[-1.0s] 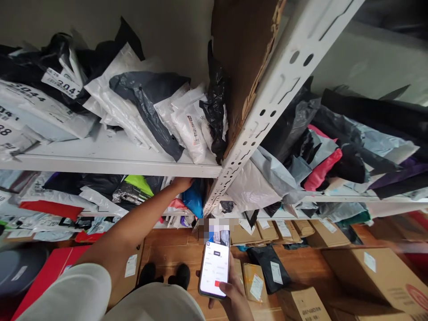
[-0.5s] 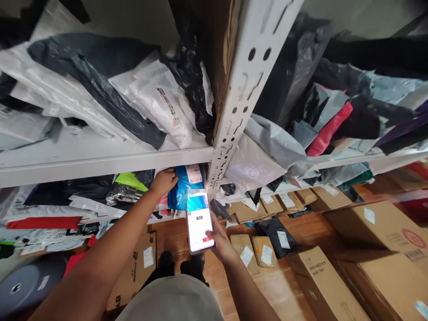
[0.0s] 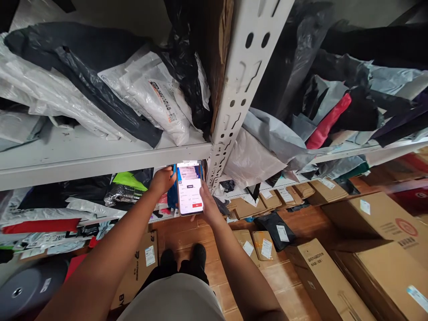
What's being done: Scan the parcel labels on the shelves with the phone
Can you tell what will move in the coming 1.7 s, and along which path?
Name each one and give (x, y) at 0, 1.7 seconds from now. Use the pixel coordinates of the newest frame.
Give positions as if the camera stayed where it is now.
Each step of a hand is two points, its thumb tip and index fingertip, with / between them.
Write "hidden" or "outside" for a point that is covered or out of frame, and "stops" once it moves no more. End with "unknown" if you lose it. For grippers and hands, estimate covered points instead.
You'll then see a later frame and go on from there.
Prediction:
smartphone: (189, 187) (212, 233)
blue plastic mailer bag: (173, 190) (187, 187)
left hand: (174, 174)/(174, 178) (187, 210)/(187, 185)
right hand: (200, 188)/(192, 178) (222, 261)/(215, 219)

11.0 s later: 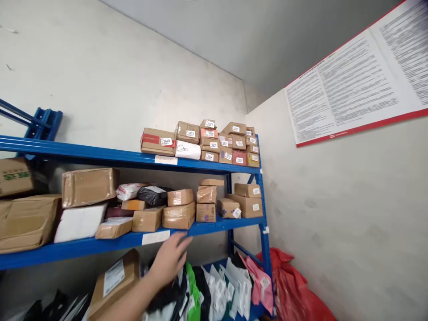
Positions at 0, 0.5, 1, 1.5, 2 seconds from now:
left hand: (181, 252)/(191, 240) (186, 157)/(190, 149) (188, 155)/(185, 158) (185, 154)/(184, 151) (184, 138)/(190, 118)

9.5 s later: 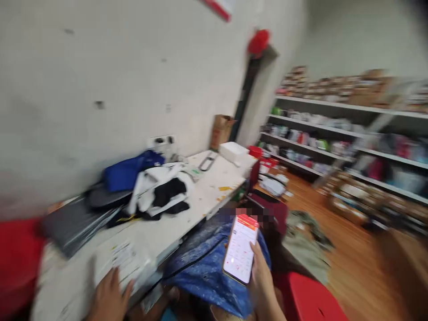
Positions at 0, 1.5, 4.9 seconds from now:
smartphone: (241, 249) (194, 261) (169, 265)
right hand: (246, 240)/(243, 229) (191, 252)/(193, 242) (171, 237)/(167, 247)

